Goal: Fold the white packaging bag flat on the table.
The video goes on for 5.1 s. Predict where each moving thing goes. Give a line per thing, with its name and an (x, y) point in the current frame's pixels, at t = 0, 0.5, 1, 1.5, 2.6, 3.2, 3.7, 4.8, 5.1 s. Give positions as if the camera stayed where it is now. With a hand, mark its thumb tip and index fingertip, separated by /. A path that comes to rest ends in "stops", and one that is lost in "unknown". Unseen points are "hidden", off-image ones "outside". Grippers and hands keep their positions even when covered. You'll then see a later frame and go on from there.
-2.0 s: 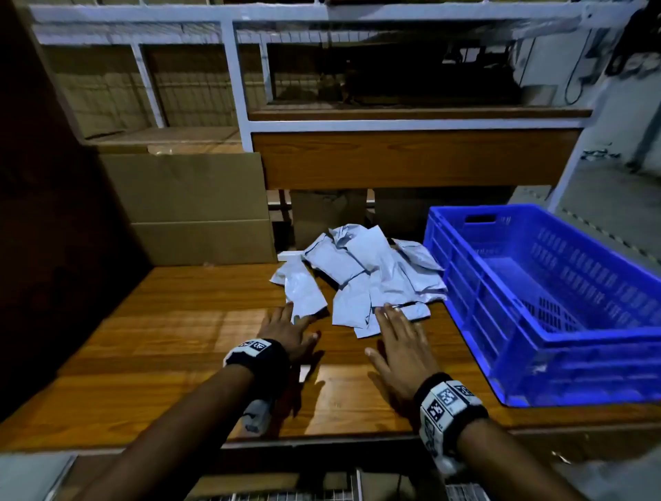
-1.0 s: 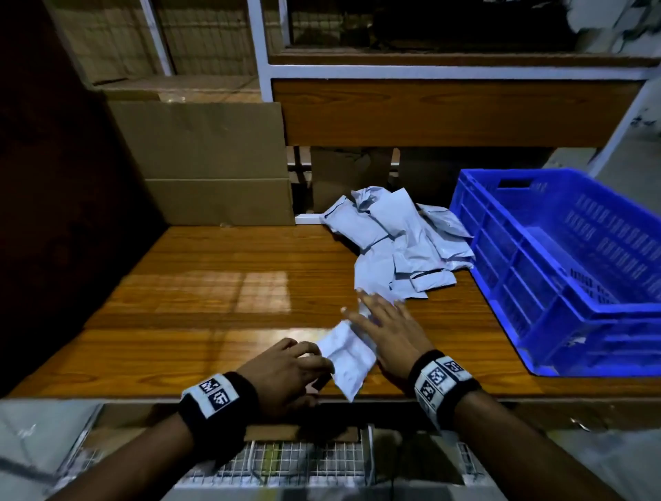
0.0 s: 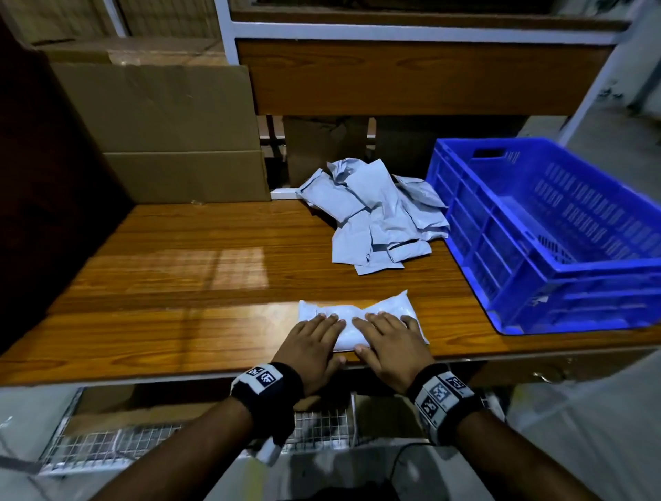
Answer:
white packaging bag: (359, 324) (362, 334) (362, 335) (364, 336) (360, 339) (362, 339) (360, 340) (359, 331) (362, 340)
left hand: (343, 357)/(341, 321) (347, 342)/(339, 334) (342, 346)/(339, 314) (346, 349)/(341, 316) (346, 347)/(341, 317) (339, 348)/(332, 317) (328, 352)/(320, 317) (323, 328)/(316, 303) (343, 351)/(340, 322)
right hand: (358, 346)/(355, 320) (358, 340)/(366, 332) (360, 346)/(354, 320) (360, 355)/(356, 329) (368, 349)/(364, 326) (377, 346)/(376, 322) (386, 344)/(390, 308) (391, 326)/(393, 304) (357, 349)/(355, 327)

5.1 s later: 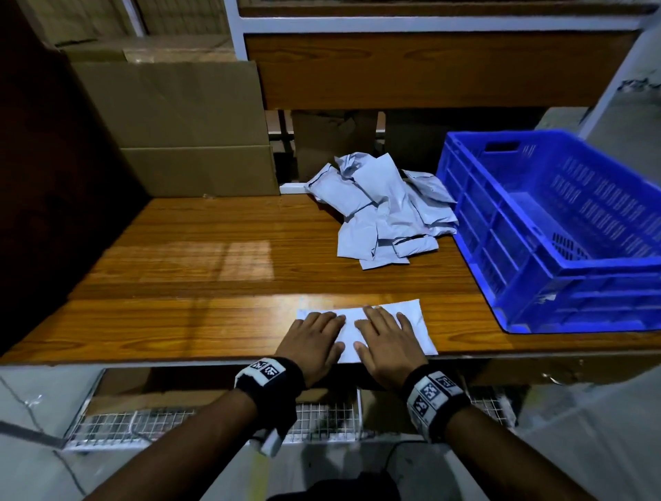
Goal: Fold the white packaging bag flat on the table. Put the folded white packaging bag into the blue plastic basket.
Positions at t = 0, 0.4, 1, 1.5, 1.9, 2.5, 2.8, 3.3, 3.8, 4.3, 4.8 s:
white packaging bag: (362, 333) (364, 331) (364, 332) (361, 332) (362, 332) (345, 329) (399, 299) (558, 141) (558, 184) (559, 198) (570, 185)
left hand: (343, 343)/(342, 315) (341, 343)/(343, 313) (340, 342)/(340, 313) (335, 339)/(330, 311) (333, 341)/(328, 309) (305, 310)/(308, 277) (324, 249)/(332, 218) (450, 163)/(447, 136) (480, 184)/(472, 159) (469, 194)/(458, 172) (425, 201)/(410, 186)
right hand: (357, 342)/(357, 320) (353, 349)/(353, 322) (361, 345)/(362, 318) (374, 340)/(378, 314) (388, 336)/(396, 304) (399, 356)/(368, 314) (429, 288)/(401, 260) (608, 125)/(567, 106) (555, 192)/(555, 178) (556, 207)/(558, 174) (557, 184)/(547, 168)

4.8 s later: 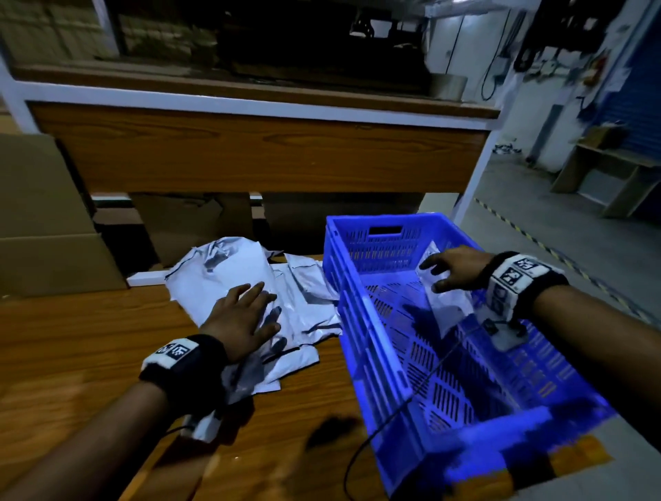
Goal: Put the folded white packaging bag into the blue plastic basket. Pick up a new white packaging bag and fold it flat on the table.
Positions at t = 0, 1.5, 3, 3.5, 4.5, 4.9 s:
white packaging bag: (444, 289) (435, 301) stops
white packaging bag: (251, 284) outside outside outside stops
left hand: (284, 322)/(274, 291) outside outside outside outside/(165, 495) outside
right hand: (432, 287)/(423, 264) outside/(224, 460) outside outside outside outside/(187, 497)

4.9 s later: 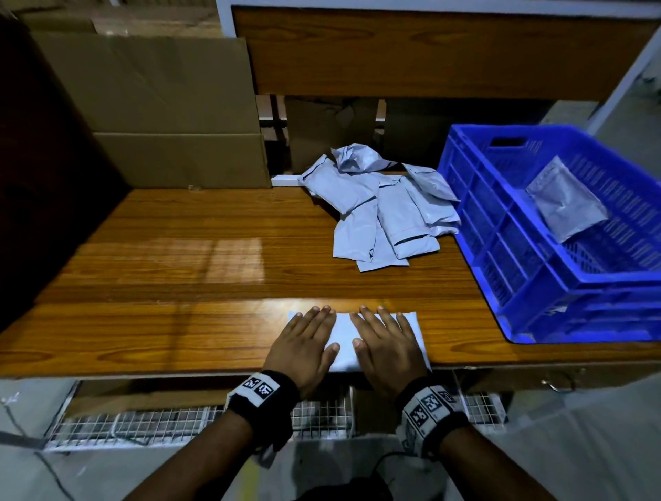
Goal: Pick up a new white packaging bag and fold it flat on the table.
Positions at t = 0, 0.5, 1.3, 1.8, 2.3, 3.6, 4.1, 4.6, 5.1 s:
white packaging bag: (355, 342) (353, 340) (357, 340) (357, 341) (356, 343) (354, 349) (354, 335) (367, 339) (368, 337)
left hand: (335, 345)/(331, 316) (330, 342)/(323, 309) (330, 344)/(322, 310) (349, 347)/(345, 316) (350, 346)/(346, 313) (301, 363)/(315, 333) (308, 329)/(296, 303) (345, 345)/(341, 316) (345, 346)/(342, 314)
right hand: (358, 340)/(355, 316) (373, 340)/(374, 316) (388, 344)/(391, 315) (355, 351)/(355, 326) (355, 349)/(355, 320) (410, 370)/(389, 341) (389, 331)/(388, 301) (351, 347)/(349, 325) (351, 348)/(353, 318)

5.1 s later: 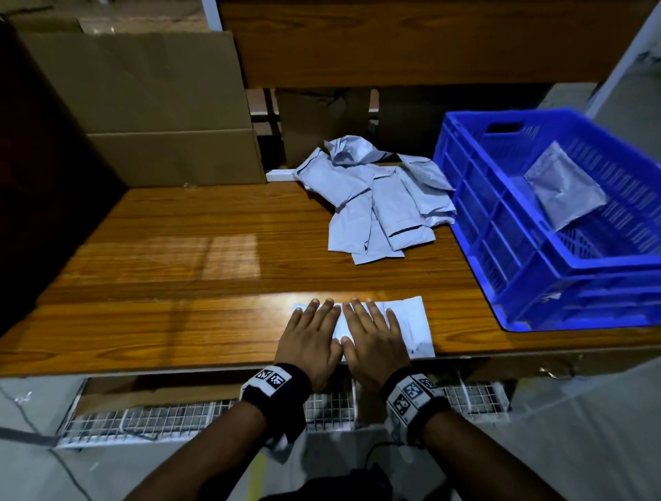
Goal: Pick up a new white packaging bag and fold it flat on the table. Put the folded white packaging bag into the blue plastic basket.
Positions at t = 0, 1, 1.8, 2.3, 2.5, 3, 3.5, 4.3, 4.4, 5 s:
white packaging bag: (362, 330) (359, 332) (347, 339) (542, 193) (622, 133) (543, 191) (550, 198) (571, 187) (562, 190) (562, 190)
left hand: (339, 339)/(337, 307) (325, 337)/(316, 304) (302, 320)/(307, 321) (401, 230)/(410, 192) (467, 193)/(472, 158) (549, 175)/(507, 158) (543, 179)/(509, 155) (523, 175)/(490, 160) (503, 178)/(474, 161) (330, 285)/(325, 256)
right hand: (345, 340)/(347, 311) (390, 334)/(398, 308) (394, 370)/(345, 350) (551, 217)/(546, 140) (636, 143)/(634, 74) (551, 190)/(553, 152) (541, 193)/(526, 174) (545, 167)/(534, 147) (548, 160)/(536, 136) (406, 257)/(406, 229)

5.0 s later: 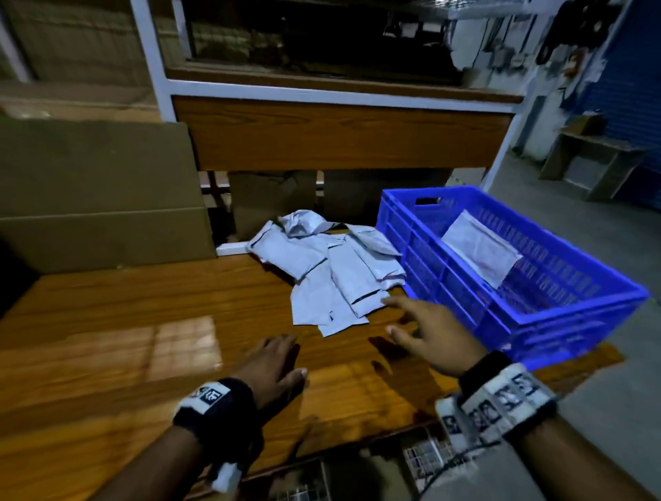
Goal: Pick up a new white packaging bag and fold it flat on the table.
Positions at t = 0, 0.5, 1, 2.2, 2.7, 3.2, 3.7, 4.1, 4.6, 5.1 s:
white packaging bag: (340, 309) (341, 309) (368, 369) (411, 373) (374, 406) (378, 408) (362, 419) stops
white packaging bag: (312, 295) (312, 295) (327, 350) (286, 340) stops
white packaging bag with black stripe: (355, 277) (355, 277) (377, 311) (382, 320) stops
left hand: (310, 368)/(296, 334) (296, 423)/(288, 378) (293, 430)/(291, 385) (317, 444)/(310, 379) (346, 462)/(337, 402) (335, 427)/(327, 395) (327, 428)/(320, 391) (325, 428)/(318, 393) (324, 431)/(314, 399) (325, 431)/(316, 399)
right hand: (386, 331)/(380, 302) (336, 357)/(338, 325) (362, 435)/(369, 410) (461, 383)/(456, 370) (413, 400)/(400, 387) (349, 436)/(343, 404) (331, 439)/(327, 402) (333, 436)/(329, 395) (360, 419)/(351, 389) (381, 413)/(371, 384)

